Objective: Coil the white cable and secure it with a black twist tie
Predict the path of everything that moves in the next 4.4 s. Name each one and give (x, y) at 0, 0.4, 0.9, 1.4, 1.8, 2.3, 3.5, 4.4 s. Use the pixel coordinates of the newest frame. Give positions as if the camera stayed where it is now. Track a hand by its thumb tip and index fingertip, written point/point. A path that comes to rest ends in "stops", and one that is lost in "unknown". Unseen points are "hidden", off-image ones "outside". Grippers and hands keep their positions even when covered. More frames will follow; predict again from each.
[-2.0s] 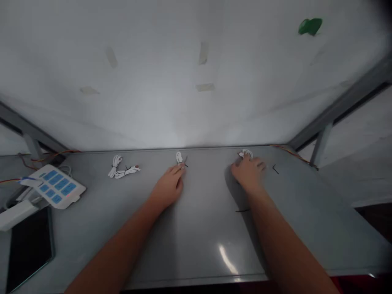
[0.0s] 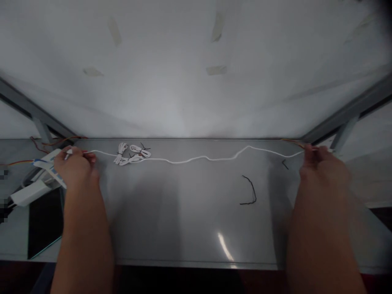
white cable: (197, 158) (190, 172) (186, 160) (185, 160) (187, 161) (197, 166) (192, 170) (191, 171)
left hand: (83, 139)/(76, 143) (155, 142)/(152, 141) (194, 171)/(194, 167) (193, 171)/(195, 167) (188, 164)/(187, 160) (144, 151)/(145, 154) (183, 156)/(178, 156) (189, 158)/(184, 160)
right hand: (324, 139)/(312, 140) (247, 138)/(247, 139) (198, 168)/(195, 168) (200, 167)/(197, 166) (204, 164)/(201, 162) (275, 134)/(280, 138) (235, 143)/(236, 146) (198, 170)/(201, 163)

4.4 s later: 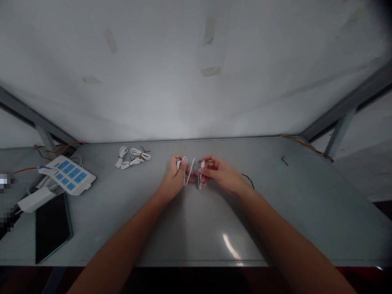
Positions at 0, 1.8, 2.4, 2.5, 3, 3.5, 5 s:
white cable: (191, 171) (201, 172) (205, 177) (206, 177) (194, 171) (184, 163) (192, 171)
long black twist tie: (252, 184) hidden (204, 175) (202, 177) (189, 161) (173, 156) (193, 168)
left hand: (188, 159)/(184, 161) (196, 167)/(197, 164) (200, 172)/(205, 169) (200, 172)/(206, 171) (190, 166)/(192, 172) (179, 160)/(181, 165) (196, 168)/(195, 168)

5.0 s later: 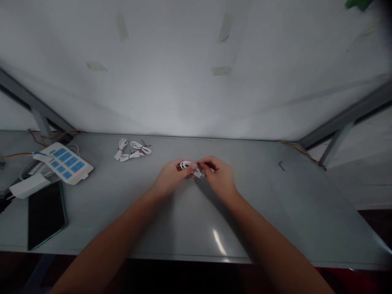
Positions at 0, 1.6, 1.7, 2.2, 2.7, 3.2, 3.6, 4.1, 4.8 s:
white cable: (192, 169) (192, 173) (192, 173) (199, 165) (196, 170) (199, 171) (197, 168) stops
left hand: (198, 167)/(196, 166) (198, 170)/(197, 169) (199, 170)/(197, 169) (190, 172)/(198, 179) (197, 167)/(197, 173) (192, 172)/(204, 175) (196, 166)/(196, 170) (198, 168)/(196, 160) (197, 174)/(199, 171)
right hand: (203, 164)/(199, 166) (200, 170)/(195, 172) (200, 171)/(195, 173) (201, 165)/(206, 170) (197, 170)/(201, 175) (200, 168)/(203, 172) (199, 166)/(202, 169) (199, 168)/(198, 170) (198, 170)/(200, 172)

